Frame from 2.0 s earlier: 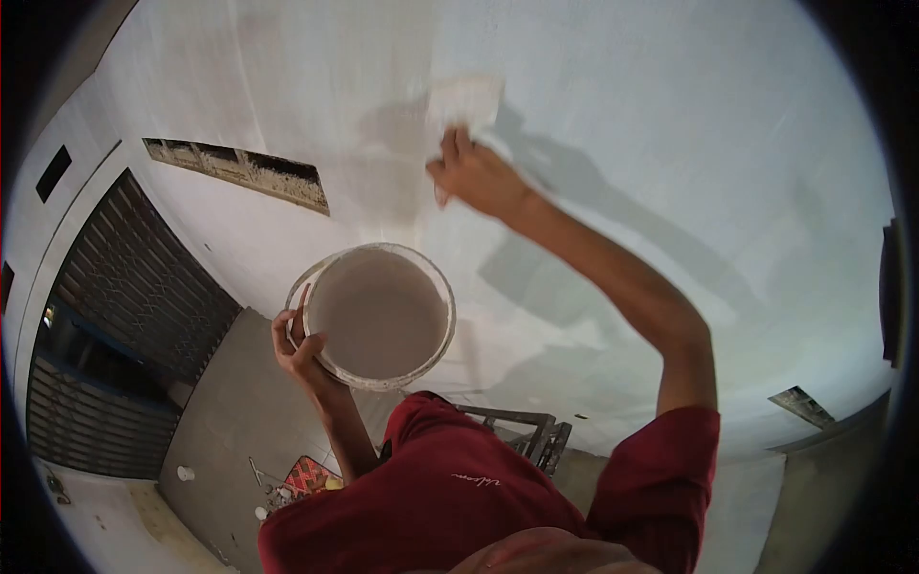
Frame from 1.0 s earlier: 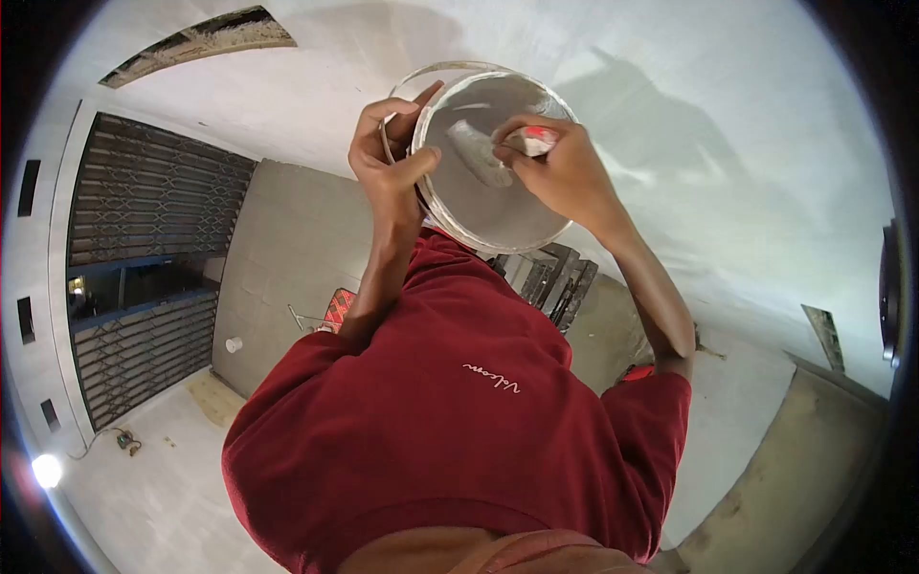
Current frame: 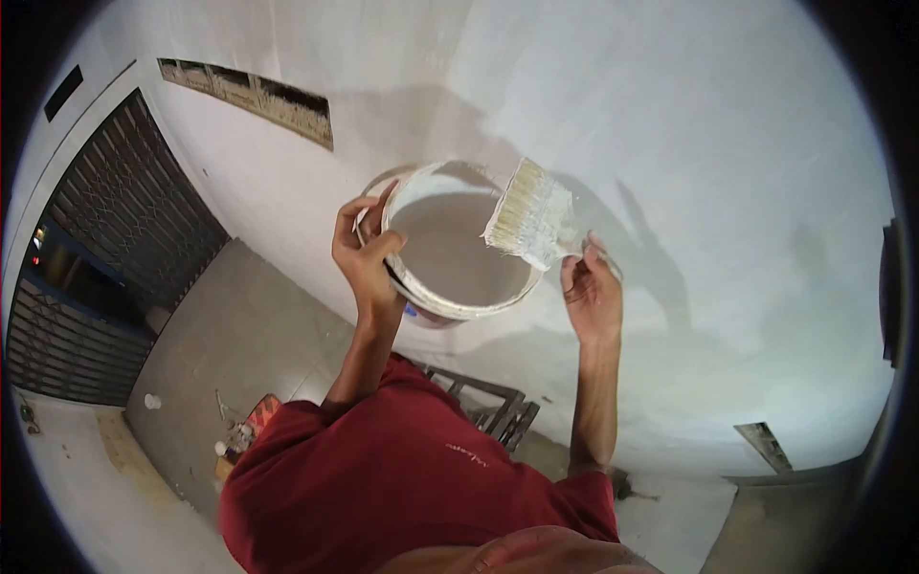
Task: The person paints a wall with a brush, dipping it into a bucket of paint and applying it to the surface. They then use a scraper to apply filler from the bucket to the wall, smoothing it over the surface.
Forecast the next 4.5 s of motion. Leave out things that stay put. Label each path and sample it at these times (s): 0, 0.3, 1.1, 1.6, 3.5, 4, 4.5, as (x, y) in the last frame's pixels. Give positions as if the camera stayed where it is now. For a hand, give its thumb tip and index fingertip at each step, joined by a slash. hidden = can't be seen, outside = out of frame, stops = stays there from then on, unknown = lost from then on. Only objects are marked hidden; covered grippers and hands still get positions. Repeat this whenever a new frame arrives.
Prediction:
white paint bucket: (459, 241) (451, 223) (420, 230) (423, 230) (411, 223) (391, 225) (397, 226)
wide paintbrush: (549, 230) (591, 137) outside hidden hidden (481, 183) (489, 210)
left hand: (397, 242)/(377, 202) (385, 226)/(365, 189) (354, 244)/(334, 211) (356, 245)/(333, 210) (348, 243)/(327, 217) (334, 246)/(315, 218) (337, 246)/(318, 221)
right hand: (593, 252)/(589, 242) (639, 173)/(636, 159) outside outside outside (478, 178)/(473, 179) (550, 12)/(553, 17)

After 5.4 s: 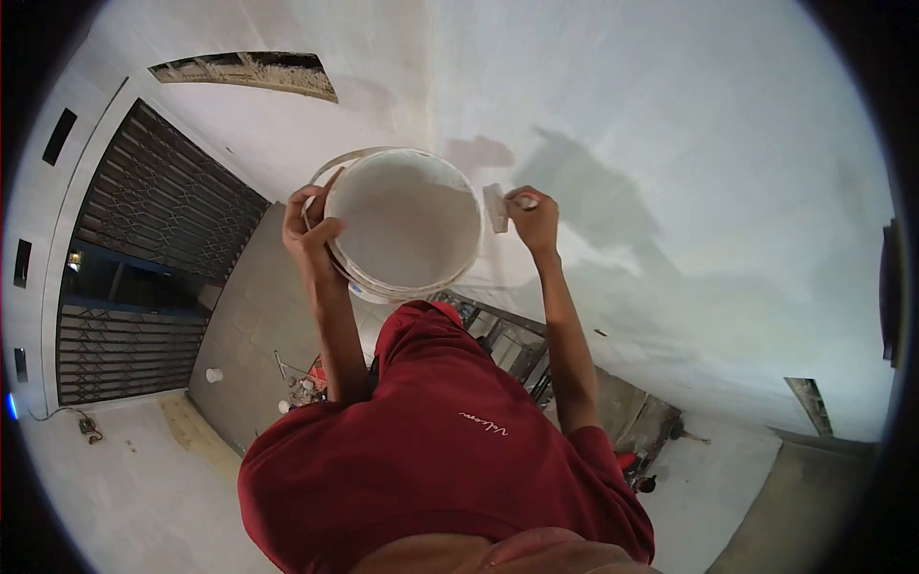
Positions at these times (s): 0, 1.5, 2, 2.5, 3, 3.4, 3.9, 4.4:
white paint bucket: (402, 224) (520, 204) (511, 204) (441, 172) (436, 166) (432, 164) (381, 204) (358, 223)
wide paintbrush: (505, 205) (514, 202) (504, 196) (526, 154) (534, 151) (526, 155) (461, 55) (441, 105)
left hand: (335, 225)/(319, 187) (474, 192)/(468, 146) (465, 192)/(458, 147) (391, 178)/(369, 145) (385, 173)/(358, 146) (386, 171)/(360, 146) (337, 217)/(314, 197) (312, 241)/(291, 219)
right hand: (510, 201)/(511, 196) (518, 211)/(518, 197) (508, 201)/(508, 188) (579, 175)/(585, 170) (579, 171)/(570, 159) (569, 179)/(572, 171) (453, 106)/(459, 97) (439, 133)/(447, 125)

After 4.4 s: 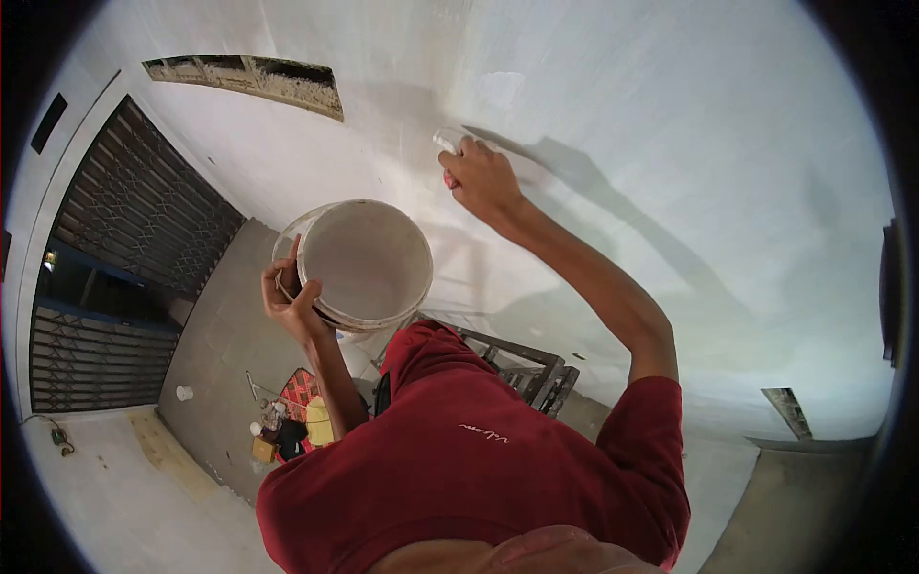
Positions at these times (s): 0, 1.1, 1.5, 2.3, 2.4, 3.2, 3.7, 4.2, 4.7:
white paint bucket: (363, 267) (347, 282) (349, 279) (343, 279) (343, 277) (335, 281) (340, 284) (342, 277) (339, 275)
wide paintbrush: (451, 145) (487, 70) hidden hidden hidden hidden (491, 129) hidden hidden
left hand: (313, 285)/(290, 259) (292, 302)/(267, 275) (289, 298)/(265, 271) (287, 299)/(261, 272) (287, 297)/(262, 269) (281, 306)/(257, 276) (283, 310)/(262, 282) (289, 301)/(266, 273) (286, 300)/(264, 270)
right hand: (447, 174)/(455, 166) (488, 78)/(489, 80) outside outside outside outside (452, 174)/(454, 167) unknown

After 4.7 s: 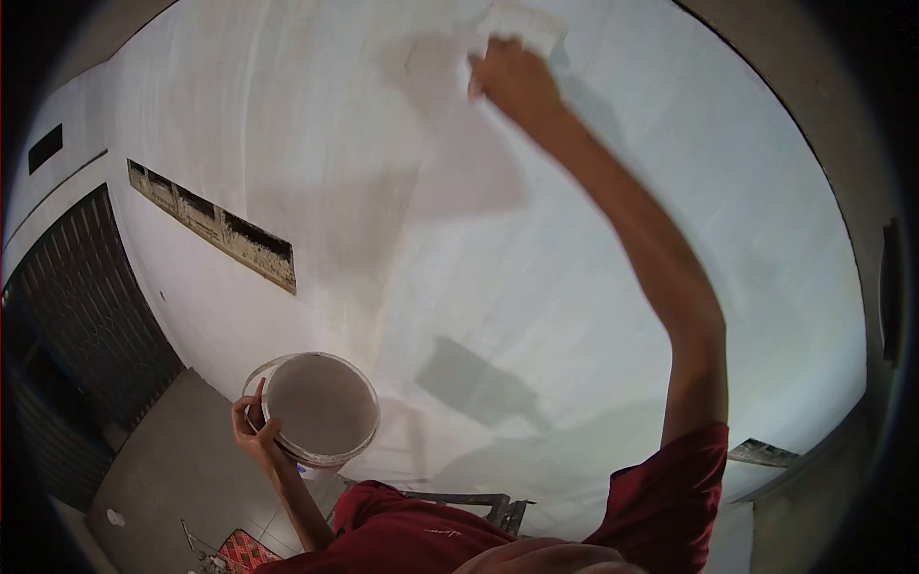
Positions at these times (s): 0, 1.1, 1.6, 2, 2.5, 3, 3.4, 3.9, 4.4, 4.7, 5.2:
white paint bucket: (320, 410) (324, 406) (325, 407) (325, 408) (326, 409) (335, 408) (337, 414) (352, 411) (390, 415) (397, 412) (391, 419)
wide paintbrush: (514, 36) (464, 217) (437, 259) (422, 283) (404, 312) (428, 318) (446, 322) (491, 356) (400, 405) (386, 408) (397, 414)
right hand: (478, 86)/(480, 79) (455, 250)/(459, 244) unknown

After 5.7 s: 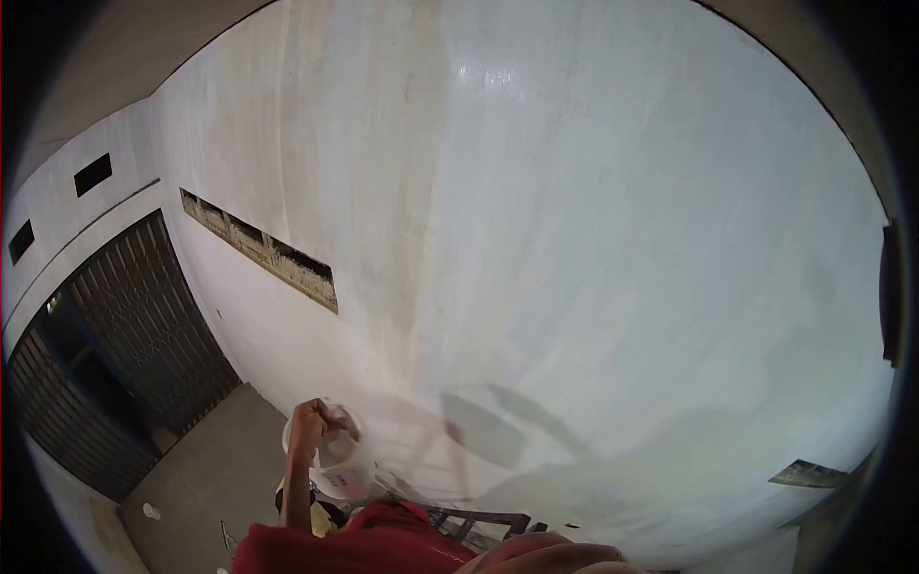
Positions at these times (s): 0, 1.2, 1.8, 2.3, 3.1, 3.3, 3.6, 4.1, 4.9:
white paint bucket: (336, 456) (316, 531) (314, 527) (304, 525) (316, 502) (319, 503) (317, 514) stops
wide paintbrush: (339, 441) (325, 530) (324, 524) (313, 520) (325, 498) (327, 502) hidden hidden (320, 507)
left hand: (318, 416)/(321, 407) (324, 519)/(320, 524) (315, 517)/(319, 527) (315, 517)/(317, 521) (328, 496)/(330, 501) (328, 499)/(330, 504) (327, 511)/(330, 516) (322, 513)/(325, 518) (317, 509)/(320, 515)
right hand: (521, 536)/(556, 530) (524, 537)/(494, 535) (518, 536)/(489, 538) (518, 534)/(490, 538) (515, 518)/(486, 522) (516, 524)/(488, 527) (521, 534)/(493, 536) (528, 540)/(499, 540) (534, 533)/(506, 533)

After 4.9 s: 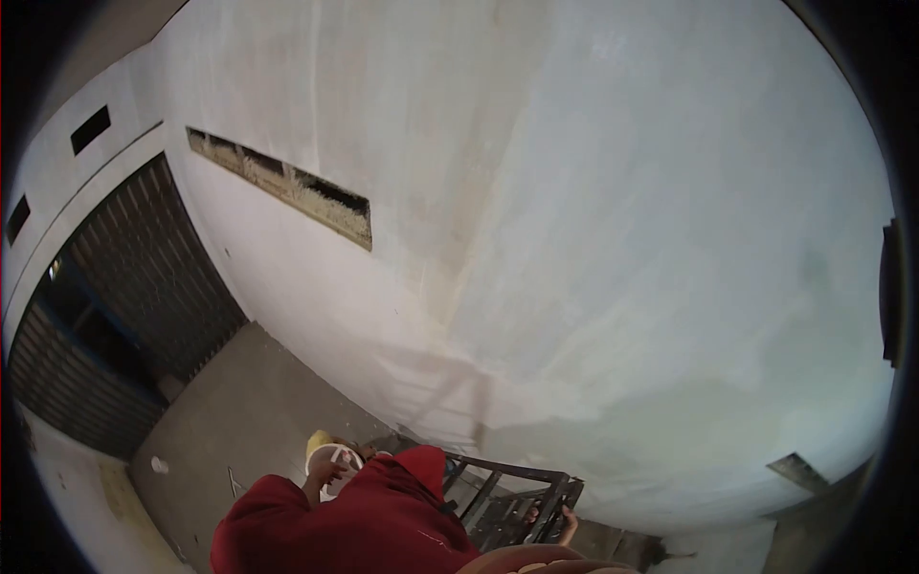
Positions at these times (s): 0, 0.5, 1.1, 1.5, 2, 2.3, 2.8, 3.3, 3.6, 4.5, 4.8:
white paint bucket: (335, 468) (323, 502) (313, 488) (322, 483) (328, 498) (319, 495) (328, 462) (344, 450) (353, 444) (384, 418) (398, 419)
wide paintbrush: (343, 462) (331, 498) (318, 480) (327, 475) (337, 491) (327, 490) (336, 457) (352, 449) (361, 443) (390, 414) (404, 415)
left hand: (341, 464)/(344, 470) (320, 491)/(323, 495) (306, 482)/(314, 482) (316, 479)/(321, 483) (322, 492)/(326, 496) (313, 487)/(317, 492) (323, 458)/(326, 462) (344, 441)/(349, 444) (354, 437)/(353, 431) (380, 402)/(376, 410) (396, 400)/(391, 407)
right hand: (578, 495)/(549, 494) (574, 485)/(548, 484) (575, 482)/(550, 484) (573, 484)/(547, 486) (572, 488)/(551, 489) (576, 483)/(549, 482) (580, 485)/(554, 488) (583, 489)/(559, 492) (580, 487)/(559, 492) (579, 493)/(580, 514) (581, 497)/(583, 512)

